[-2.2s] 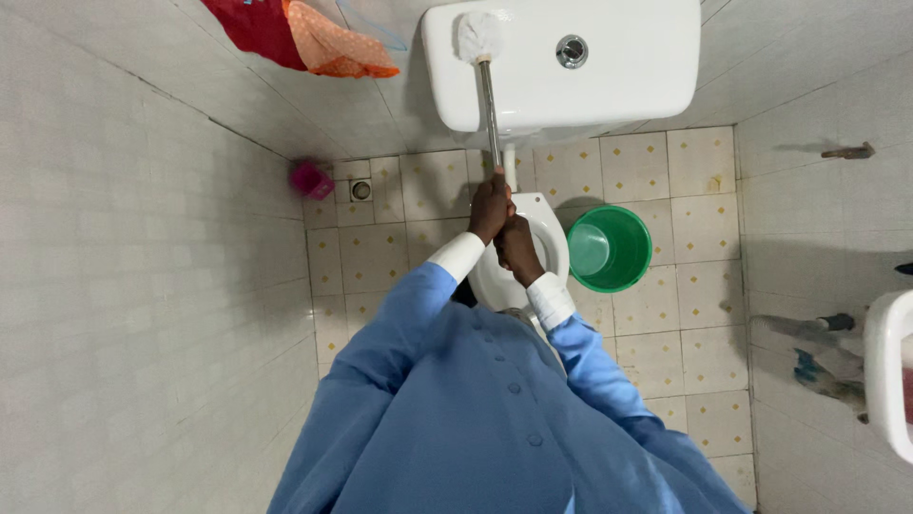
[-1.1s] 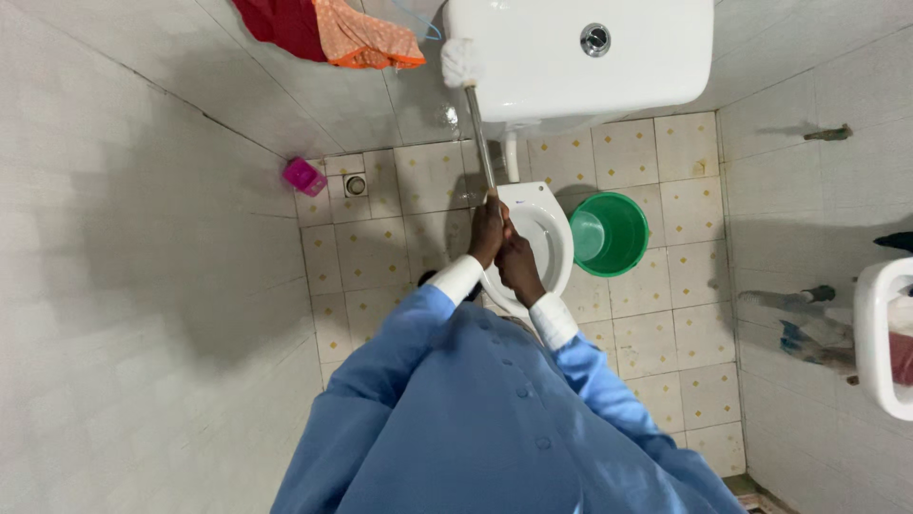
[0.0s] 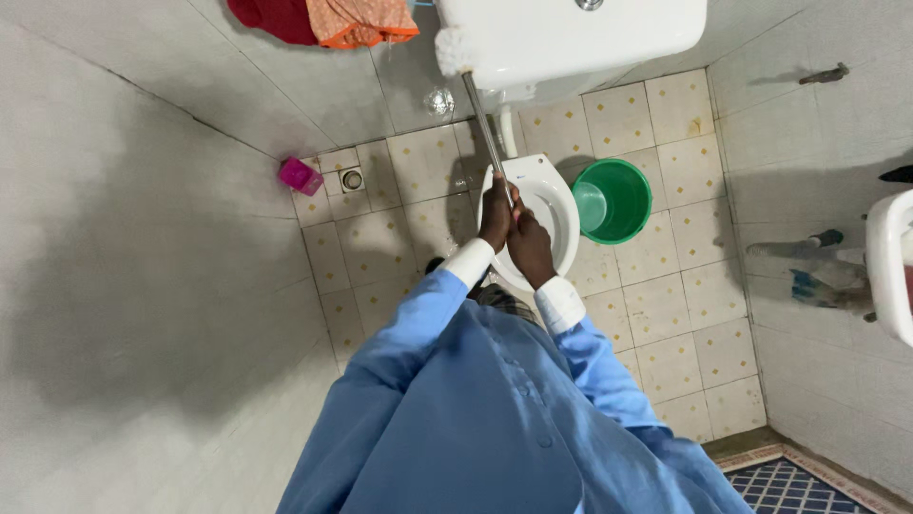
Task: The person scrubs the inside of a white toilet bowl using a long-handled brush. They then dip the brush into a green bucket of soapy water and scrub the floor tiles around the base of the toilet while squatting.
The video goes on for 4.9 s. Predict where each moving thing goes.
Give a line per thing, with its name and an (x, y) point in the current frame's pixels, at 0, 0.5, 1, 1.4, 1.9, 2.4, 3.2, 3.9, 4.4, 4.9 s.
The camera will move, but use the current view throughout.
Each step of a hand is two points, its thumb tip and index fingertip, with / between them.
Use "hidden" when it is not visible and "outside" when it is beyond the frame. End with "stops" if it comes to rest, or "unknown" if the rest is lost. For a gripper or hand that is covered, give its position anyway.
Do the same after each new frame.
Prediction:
long-handled toilet brush with white bristles: (486, 134) (491, 159) (523, 163) (509, 201) (572, 208) (569, 192) (560, 184) (581, 151) (615, 117) (610, 108)
left hand: (495, 172)/(514, 199) (496, 197)/(519, 223) (526, 203)/(542, 231) (523, 230)/(548, 250) (581, 238)/(602, 260) (577, 215)/(598, 236) (566, 203)/(586, 223) (589, 179)/(607, 203) (611, 144)/(617, 175) (602, 132)/(609, 166)
right hand: (512, 214)/(515, 217) (514, 244)/(522, 239) (536, 247)/(538, 246) (551, 271)/(555, 264) (602, 279)/(600, 277) (602, 256)/(599, 256) (600, 243)/(595, 253) (611, 220)/(604, 224) (618, 186)/(613, 200) (615, 178)/(607, 193)

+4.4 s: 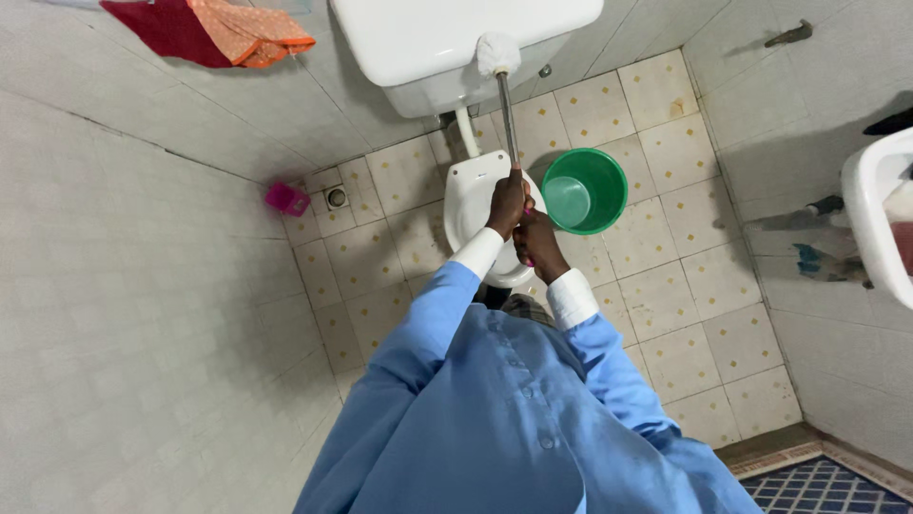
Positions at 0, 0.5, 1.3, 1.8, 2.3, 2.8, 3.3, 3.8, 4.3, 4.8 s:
long-handled toilet brush with white bristles: (511, 138) (502, 131) (460, 143) (474, 130) (483, 157) (508, 147) (509, 132) (533, 113) (533, 196) (563, 278)
left hand: (514, 165)/(524, 195) (502, 154)/(515, 187) (475, 161)/(499, 181) (492, 152)/(518, 173) (506, 181)/(528, 197) (525, 173)/(546, 193) (524, 155)/(545, 176) (542, 144)/(555, 176) (548, 234)/(567, 239) (586, 290)/(591, 297)
right hand: (519, 210)/(515, 224) (510, 204)/(504, 220) (505, 198)/(506, 217) (529, 204)/(532, 213) (537, 219)/(537, 230) (550, 213)/(543, 213) (550, 201)/(551, 219) (554, 196)/(547, 206) (563, 273)/(567, 269) (581, 339)/(584, 340)

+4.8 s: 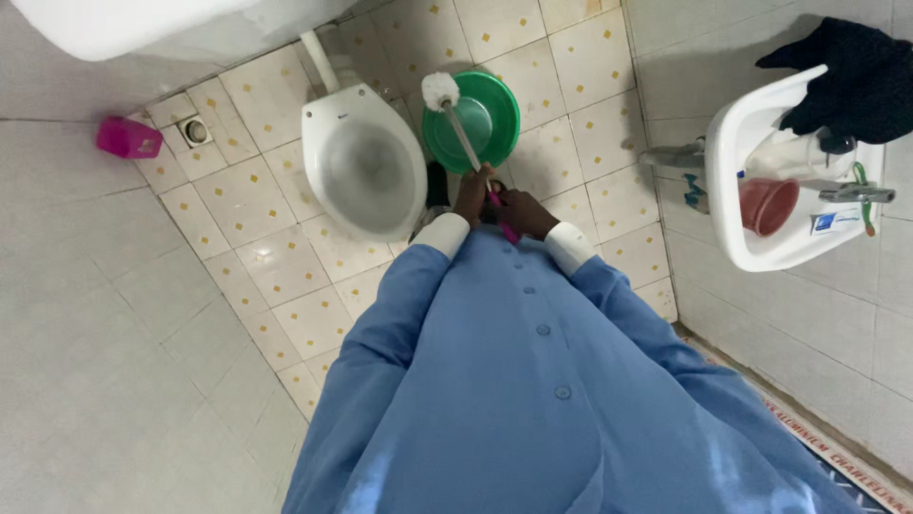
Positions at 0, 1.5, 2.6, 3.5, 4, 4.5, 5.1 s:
long-handled toilet brush with white bristles: (466, 147) (548, 229) (522, 196) (510, 181) (503, 186) (511, 183) (518, 182)
left hand: (491, 156)/(497, 166) (562, 245)/(544, 237) (516, 183)/(516, 187) (515, 189)/(516, 189) (511, 194)/(507, 195) (519, 192)/(509, 192) (526, 196)/(515, 194)
right hand: (489, 210)/(494, 211) (598, 265)/(585, 265) (521, 194)/(520, 189) (520, 183)/(514, 192) (517, 184)/(510, 188) (521, 184)/(515, 179) (526, 179)/(520, 181)

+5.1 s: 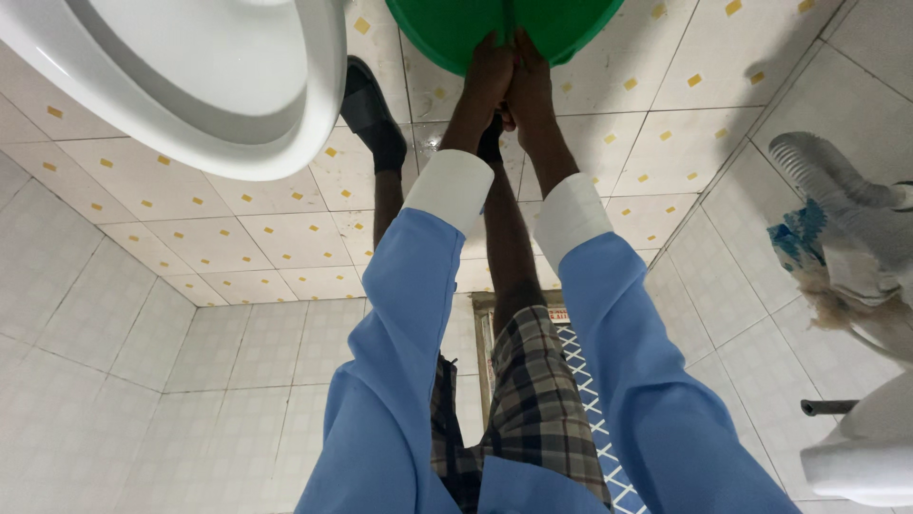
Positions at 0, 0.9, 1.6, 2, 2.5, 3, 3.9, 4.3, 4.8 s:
long-handled toilet brush with white bristles: (509, 20) (433, 109) (243, 108) (221, 87) (259, 60) outside (280, 23) outside (200, 49)
left hand: (510, 55)/(496, 27) (441, 178)/(469, 187) (258, 189)/(301, 196) (230, 162)/(283, 194) (292, 141)/(330, 164) (264, 88)/(309, 129) (310, 170)/(297, 132) (137, 27)/(228, 100) (274, 131)/(290, 151)
right hand: (521, 44)/(509, 30) (439, 236)/(451, 195) (316, 241)/(329, 198) (298, 234)/(307, 200) (305, 210)/(297, 217) (336, 166)/(335, 175) (317, 203)/(311, 202) (264, 128)/(265, 152) (261, 197)/(264, 203)

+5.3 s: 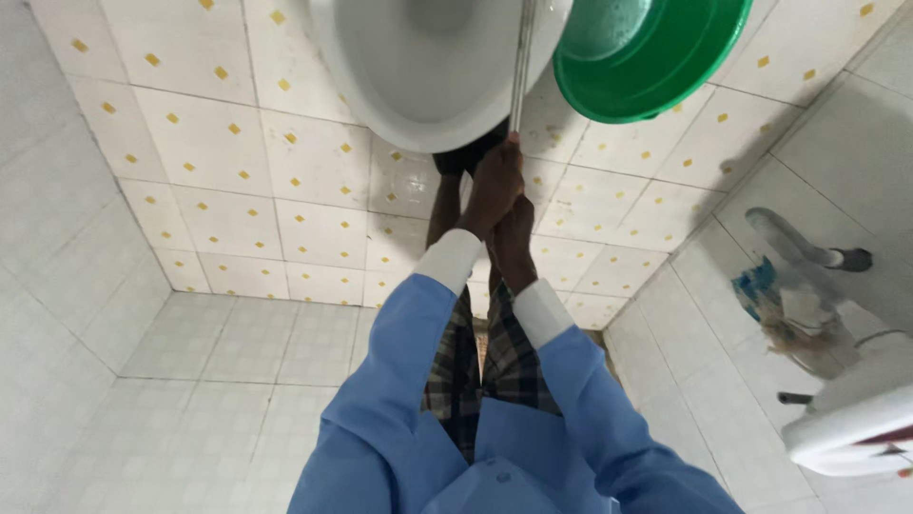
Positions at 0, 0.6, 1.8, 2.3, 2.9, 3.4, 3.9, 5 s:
long-handled toilet brush with white bristles: (521, 71) (535, 73) (512, 34) (490, 17) (485, 12) (481, 8) (445, 8) (481, 13)
left hand: (513, 141)/(520, 171) (526, 143)/(532, 170) (515, 88)/(519, 109) (499, 77)/(488, 37) (498, 52)/(488, 6) (489, 50)/outside (447, 32)/(462, 67) (476, 46)/(470, 59)
right hand: (504, 192)/(492, 193) (513, 196)/(505, 189) (504, 155)/(496, 165) (485, 122)/(476, 133) (476, 83)/(466, 108) (464, 96)/(455, 112) (435, 106)/(433, 116) (444, 107)/(433, 101)

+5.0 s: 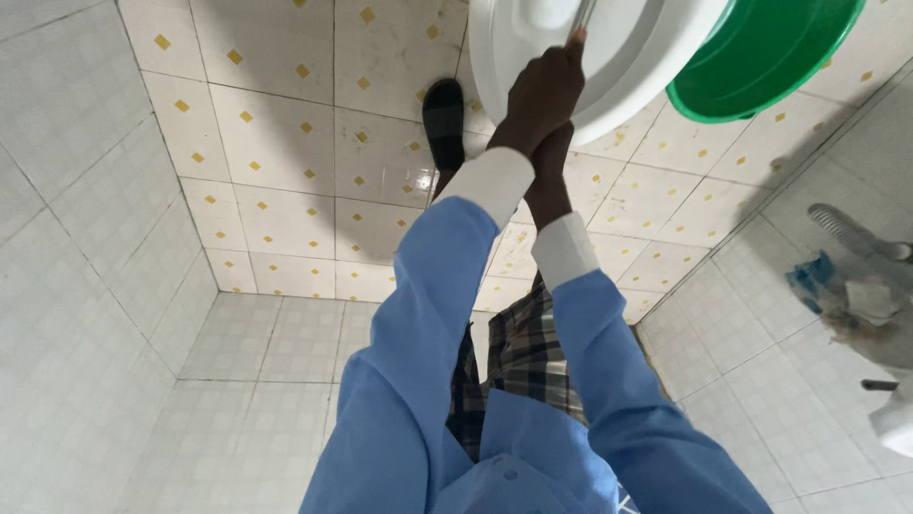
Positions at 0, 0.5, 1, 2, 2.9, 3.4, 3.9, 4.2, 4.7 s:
long-handled toilet brush with white bristles: (585, 11) (585, 15) (585, 18) (563, 12) (584, 20) (596, 25) (595, 49) (594, 62) (598, 94)
left hand: (578, 45)/(563, 58) (543, 30)/(536, 22) (573, 50)/(575, 10) (562, 38)/(552, 23) (587, 24)/(575, 63) (592, 49)/(570, 50) (591, 37)/(566, 51) (573, 96)/(541, 127) (578, 109)/(551, 124)
right hand: (540, 109)/(528, 102) (509, 92)/(502, 100) (547, 98)/(543, 114) (536, 101)/(538, 123) (555, 97)/(550, 114) (544, 109)/(529, 106) (524, 97)/(513, 98) (497, 156)/(493, 152) (484, 164)/(505, 151)

